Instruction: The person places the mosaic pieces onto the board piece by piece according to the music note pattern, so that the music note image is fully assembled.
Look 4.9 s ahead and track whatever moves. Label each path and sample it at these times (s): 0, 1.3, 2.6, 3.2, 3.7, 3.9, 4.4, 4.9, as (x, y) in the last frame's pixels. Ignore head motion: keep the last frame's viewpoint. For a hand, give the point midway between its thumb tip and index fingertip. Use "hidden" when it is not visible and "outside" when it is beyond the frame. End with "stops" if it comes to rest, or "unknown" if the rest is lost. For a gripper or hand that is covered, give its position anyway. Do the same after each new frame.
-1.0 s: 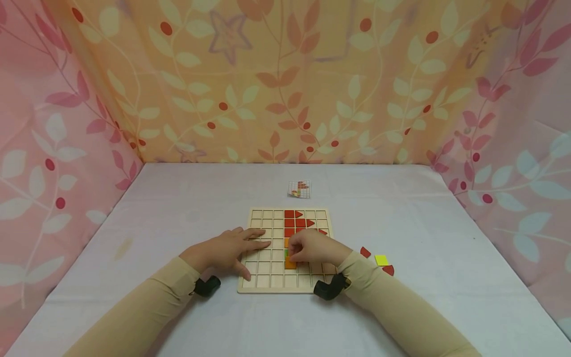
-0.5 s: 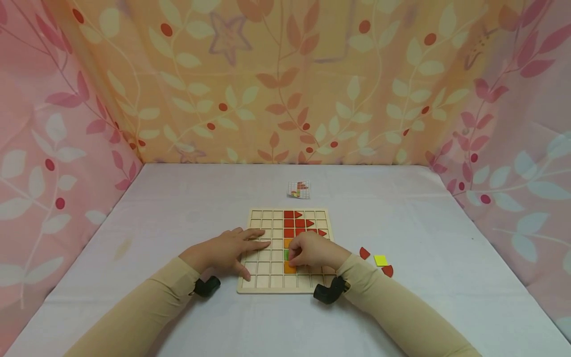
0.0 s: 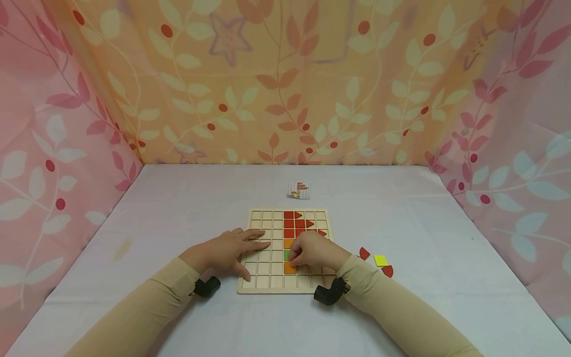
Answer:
red quarter-circle tile: hidden (359, 263) (357, 258) (339, 256) (307, 268) (297, 274) (292, 280) (289, 281)
right hand: (289, 267) (321, 255) (357, 261) (337, 255) (305, 268) (297, 273) (293, 279) (292, 281)

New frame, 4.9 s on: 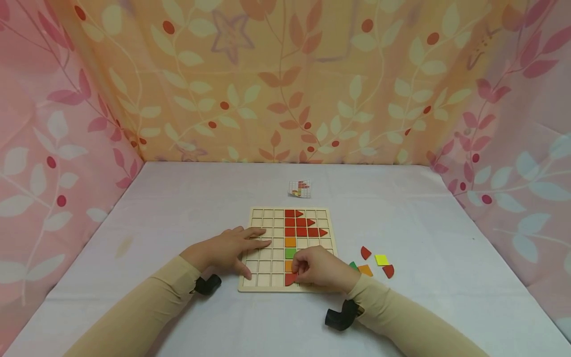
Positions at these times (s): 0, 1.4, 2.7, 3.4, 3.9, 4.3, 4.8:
red quarter-circle tile: (365, 253) (365, 253) (351, 255) (289, 243) (266, 251) stops
right hand: (293, 280) (352, 247) (355, 253) (288, 241) (264, 249) stops

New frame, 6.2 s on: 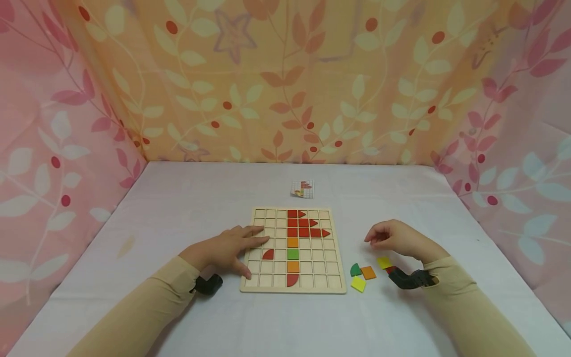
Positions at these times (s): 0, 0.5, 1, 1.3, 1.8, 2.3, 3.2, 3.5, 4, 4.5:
red quarter-circle tile: (391, 270) (392, 273) (404, 282) (404, 281) (404, 281) (395, 275) (376, 259) (349, 249) (313, 245) (285, 248)
right hand: (368, 247) (392, 267) (395, 275) (398, 275) (409, 288) (395, 277) (376, 266) (349, 255) (312, 250) (283, 250)

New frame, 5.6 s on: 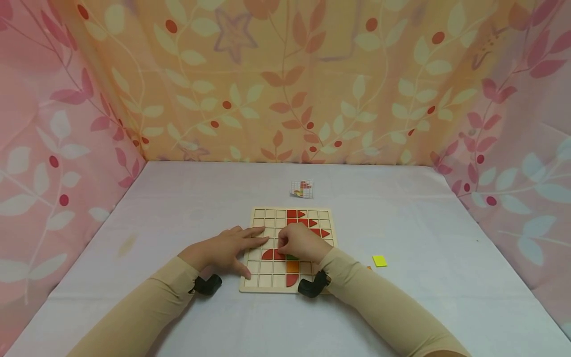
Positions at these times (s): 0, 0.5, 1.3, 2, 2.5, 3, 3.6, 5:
orange square tile: (369, 268) (369, 268) (369, 268) (367, 271) (367, 272) (339, 254) (293, 253) (266, 266)
right hand: (278, 254) (300, 239) (356, 246) (367, 274) (370, 272) (339, 255) (293, 253) (266, 265)

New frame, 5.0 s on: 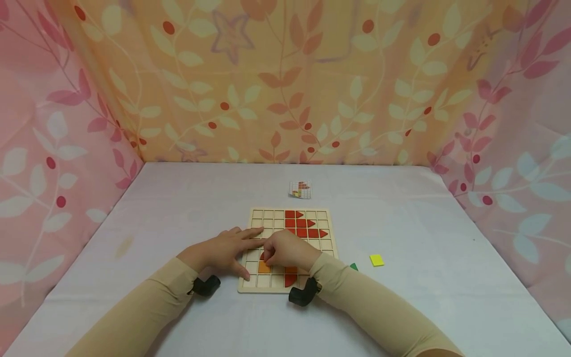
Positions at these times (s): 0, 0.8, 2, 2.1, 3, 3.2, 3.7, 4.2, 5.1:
yellow square tile: (377, 260) hidden (376, 260) (376, 260) (372, 259) (358, 254) (321, 246) (288, 248) (278, 267)
right hand: (265, 266) (299, 245) (375, 260) (376, 262) (370, 259) (357, 254) (320, 245) (286, 248) (278, 266)

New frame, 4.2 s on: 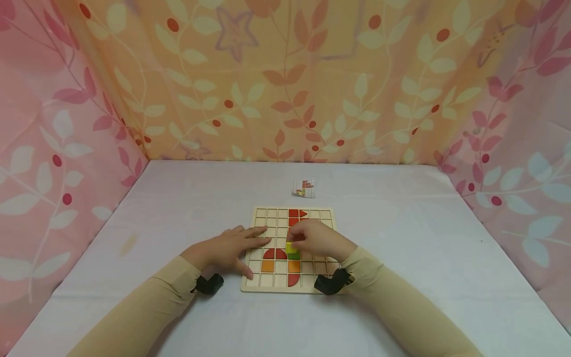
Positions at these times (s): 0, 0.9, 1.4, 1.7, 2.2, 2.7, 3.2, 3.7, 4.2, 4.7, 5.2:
yellow square tile: (292, 248) (281, 266) stops
yellow square tile: (360, 285) (360, 285) (360, 285) (360, 285) (360, 285) (360, 285) (361, 286) (361, 289) (359, 290) (360, 287) (340, 268)
right hand: (289, 247) (281, 265) (281, 265) (289, 256) (323, 246) (353, 267) (366, 287) (363, 291) (364, 292) (365, 286) (339, 268)

